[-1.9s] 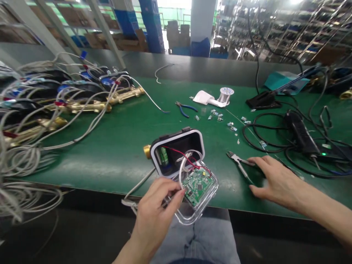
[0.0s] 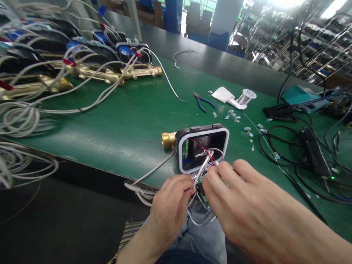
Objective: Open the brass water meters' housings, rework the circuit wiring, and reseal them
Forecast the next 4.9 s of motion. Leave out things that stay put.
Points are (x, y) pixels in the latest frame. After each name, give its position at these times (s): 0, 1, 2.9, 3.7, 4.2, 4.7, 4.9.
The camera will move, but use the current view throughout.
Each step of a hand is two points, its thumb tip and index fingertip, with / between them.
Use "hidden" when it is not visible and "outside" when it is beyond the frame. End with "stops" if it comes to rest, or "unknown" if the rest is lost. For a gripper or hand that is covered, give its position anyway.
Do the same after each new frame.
green-handled cutting pliers: hidden (230, 191) (255, 182) stops
black tweezers: (305, 197) hidden hidden hidden (235, 214) (231, 216) (232, 217)
left hand: (188, 189)/(195, 189) (180, 186)/(185, 184) (178, 189)/(190, 182) (184, 191)/(193, 182) (186, 189)/(198, 180) stops
right hand: (212, 203)/(213, 193) (255, 201)/(229, 183) unknown

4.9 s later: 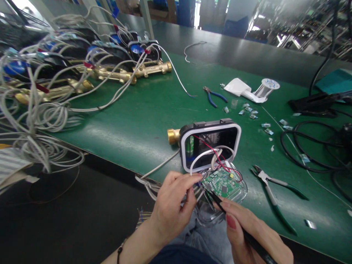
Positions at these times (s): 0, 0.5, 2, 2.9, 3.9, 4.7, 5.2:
black tweezers: (239, 228) (231, 225) (240, 235) (231, 205) (245, 227) outside outside
left hand: (191, 188)/(204, 179) (191, 188)/(205, 179) (191, 186)/(201, 175) (191, 186)/(200, 174) (190, 185)/(201, 174) (190, 192)/(197, 180) (156, 145)/(158, 129)
right hand: (229, 216)/(222, 210) (224, 220)/(217, 213) (226, 224)/(219, 215) (224, 194)/(212, 196) (224, 210)/(219, 203) outside unknown

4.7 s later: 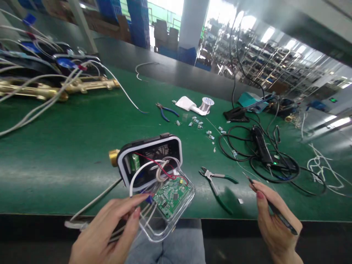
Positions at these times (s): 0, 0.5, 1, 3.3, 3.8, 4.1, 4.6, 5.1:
brass water meter with black housing and clear lid: (150, 164) (151, 166) (154, 166) (139, 161) (139, 167) (130, 172) (169, 160) (178, 159)
black tweezers: (271, 204) (262, 198) (251, 191) stops
left hand: (139, 215)/(146, 199) (77, 177)/(81, 159) (116, 224)/(147, 212) (116, 154)/(118, 161) (123, 172)/(124, 175) (105, 186)/(112, 189) (72, 210)/(97, 180) (80, 156)/(129, 167)

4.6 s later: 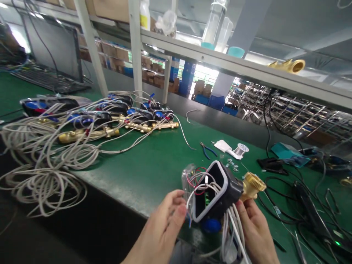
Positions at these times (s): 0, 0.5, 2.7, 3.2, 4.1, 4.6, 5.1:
brass water meter with black housing and clear lid: (221, 194) (228, 195) (204, 200) (212, 200) (211, 199) stops
black electric screwdriver: (313, 214) (313, 214) hidden hidden (253, 212) (249, 216) (242, 204)
left hand: (183, 209)/(186, 194) (180, 176)/(196, 191) (189, 218)/(187, 182) (206, 228)/(198, 181) (206, 224)/(198, 181) (205, 223)/(197, 181) (205, 221)/(197, 182)
right hand: (234, 201)/(229, 195) (245, 206)/(240, 199) unknown

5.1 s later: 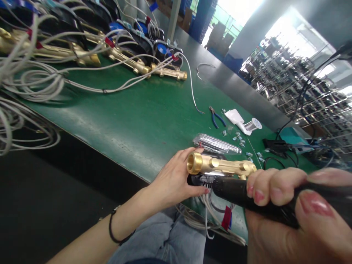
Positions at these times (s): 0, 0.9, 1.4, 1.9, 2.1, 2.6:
black electric screwdriver: (283, 198) (317, 195) outside outside outside outside
left hand: (205, 190)/(203, 150) (204, 186)/(203, 149) (196, 190)/(205, 185) (206, 190)/(209, 184) (208, 189)/(210, 184) (209, 188)/(209, 184)
right hand: (300, 189)/(324, 180) (300, 175)/(332, 171) (329, 191)/outside (323, 187)/(347, 182) (316, 183)/(340, 178) (300, 162)/(318, 161)

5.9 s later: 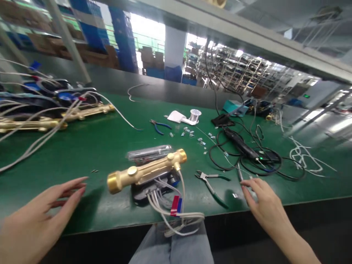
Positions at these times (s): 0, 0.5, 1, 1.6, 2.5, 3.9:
black tweezers: (241, 178) (259, 187) (225, 193) (155, 205) (154, 207) (152, 203)
right hand: (242, 188)/(241, 184) (257, 201)/(266, 206) unknown

